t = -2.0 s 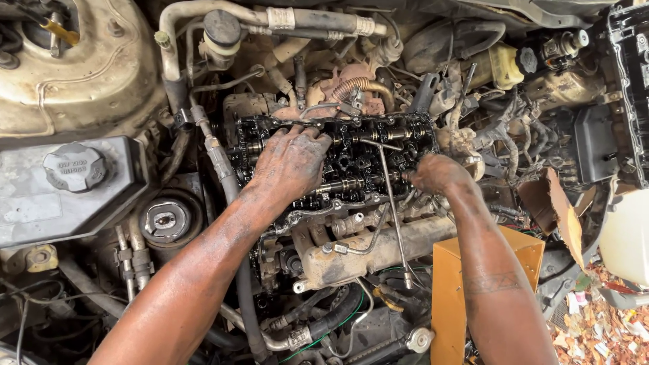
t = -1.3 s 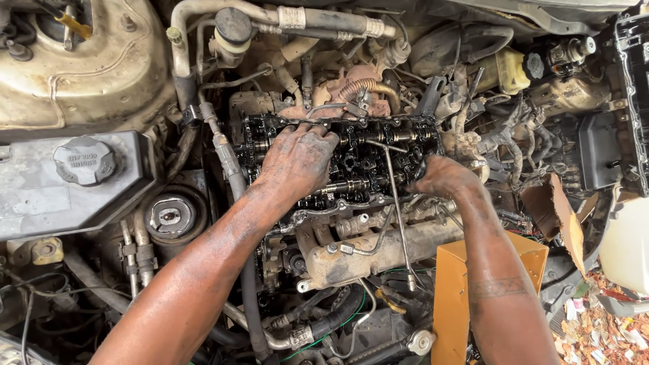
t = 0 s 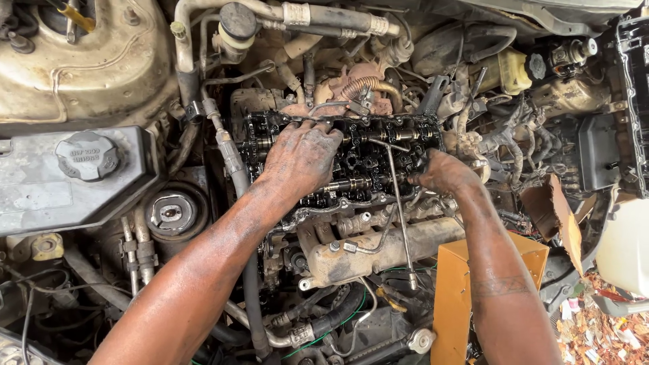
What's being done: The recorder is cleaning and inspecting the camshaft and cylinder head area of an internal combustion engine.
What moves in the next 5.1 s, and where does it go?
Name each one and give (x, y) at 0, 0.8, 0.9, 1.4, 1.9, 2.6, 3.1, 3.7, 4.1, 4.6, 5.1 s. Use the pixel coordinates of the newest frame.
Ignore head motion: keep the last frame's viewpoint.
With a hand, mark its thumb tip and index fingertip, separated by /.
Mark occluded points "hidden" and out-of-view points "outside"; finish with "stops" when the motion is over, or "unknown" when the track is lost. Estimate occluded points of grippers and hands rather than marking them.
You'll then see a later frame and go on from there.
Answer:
small oily black camshaft bearing cap: hidden hidden hidden hidden (421, 161) (417, 158) (478, 142) (502, 352) (482, 347) hidden hidden
right hand: (411, 181)/(431, 166) (414, 178)/(427, 172) (413, 181)/(426, 171) (416, 181)/(423, 182) (411, 177)/(432, 155) (410, 171)/(414, 155) (463, 147)/(476, 141) (510, 349)/(519, 333) (490, 357)/(491, 341) (458, 165)/(477, 169) (445, 173)/(457, 182)

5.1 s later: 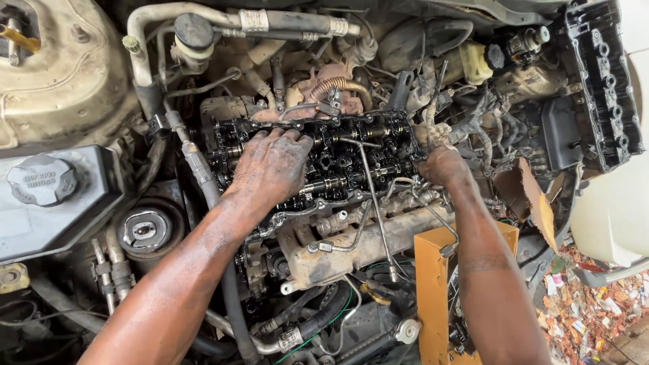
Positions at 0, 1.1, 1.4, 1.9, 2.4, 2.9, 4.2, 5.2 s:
left hand: (297, 162)/(305, 146) (300, 168)/(310, 152) (300, 165)/(310, 149) (338, 173)/(343, 156) (345, 170)/(348, 160) (353, 175)/(349, 166) (351, 167)/(338, 176) (360, 195)/(361, 183)
right hand: (422, 164)/(435, 173) (419, 169)/(434, 165) (416, 162)/(432, 168) (420, 161)/(427, 166) (425, 163)/(428, 171) (415, 163)/(435, 162) (425, 154)/(427, 156) (417, 166)/(429, 175)

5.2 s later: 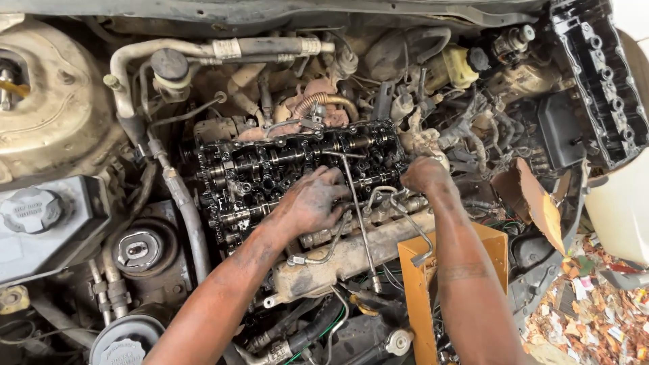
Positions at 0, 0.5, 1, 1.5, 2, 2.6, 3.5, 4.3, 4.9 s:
right hand: (408, 177)/(421, 185) (409, 175)/(416, 182) (409, 179)/(414, 180) (411, 178)/(414, 183) (407, 164)/(408, 162) (403, 175)/(409, 143) (407, 172)/(408, 174) (406, 171)/(405, 164) (408, 174)/(411, 157)

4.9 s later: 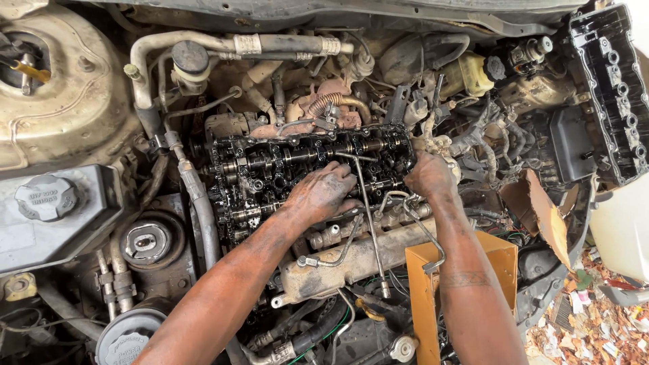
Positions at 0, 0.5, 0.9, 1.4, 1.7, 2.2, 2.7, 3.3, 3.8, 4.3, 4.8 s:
left hand: (358, 208)/(346, 191) (335, 187)/(342, 178) (339, 186)/(337, 177) (333, 189)/(336, 181) (344, 186)/(348, 173) (344, 189)/(340, 196) (343, 186)/(336, 189) (339, 188)/(335, 197) (340, 194)/(333, 196) (335, 189)/(331, 195) (334, 187)/(329, 193)
right hand: (418, 176)/(422, 159) (418, 180)/(427, 183) (419, 177)/(428, 180) (411, 186)/(421, 190) (411, 186)/(421, 188) (414, 183)/(422, 190) (414, 185)/(422, 185) (415, 185)/(424, 184) (414, 188)/(423, 186) stops

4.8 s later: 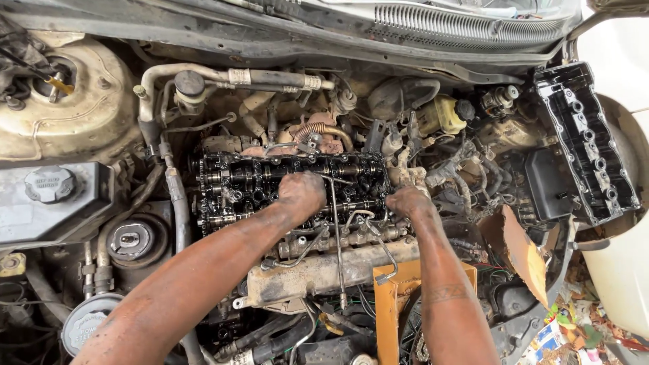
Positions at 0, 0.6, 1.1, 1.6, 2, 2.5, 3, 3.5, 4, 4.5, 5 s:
left hand: (308, 193)/(303, 198) (315, 196)/(308, 200) (321, 199)/(315, 198) (308, 217)/(332, 210) (315, 214)/(323, 208) (313, 224)/(333, 208) (307, 221)/(330, 212) (321, 225)/(327, 200) (305, 199)/(327, 212) (301, 220)/(336, 205) (330, 205)/(335, 192)

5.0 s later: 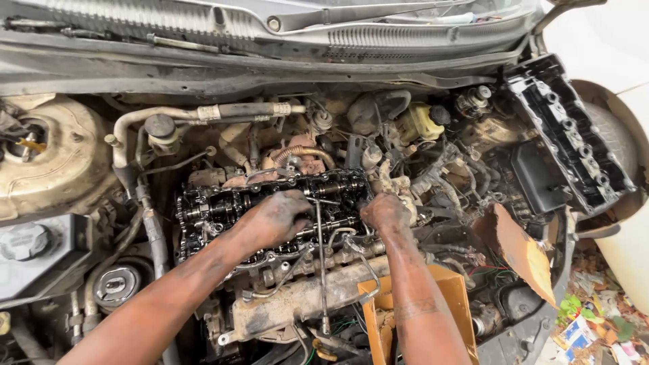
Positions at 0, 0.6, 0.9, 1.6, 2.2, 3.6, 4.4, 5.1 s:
small oily black camshaft bearing cap: hidden (445, 207) (406, 208) (377, 245) (407, 242) (364, 217) hidden hidden
left hand: (305, 228)/(309, 213) (388, 345)/(385, 347) outside (263, 281)/(266, 266) (363, 251)/(358, 253) (357, 222)/(345, 222) (349, 211)/(341, 195) (151, 263)/(143, 250)
right hand: (364, 210)/(375, 218) (432, 209)/(448, 208) (397, 214)/(412, 204) (365, 247)/(386, 264) (400, 251)/(401, 251) (385, 243)/(385, 246) (388, 253)/(391, 239) (382, 226)/(384, 217)

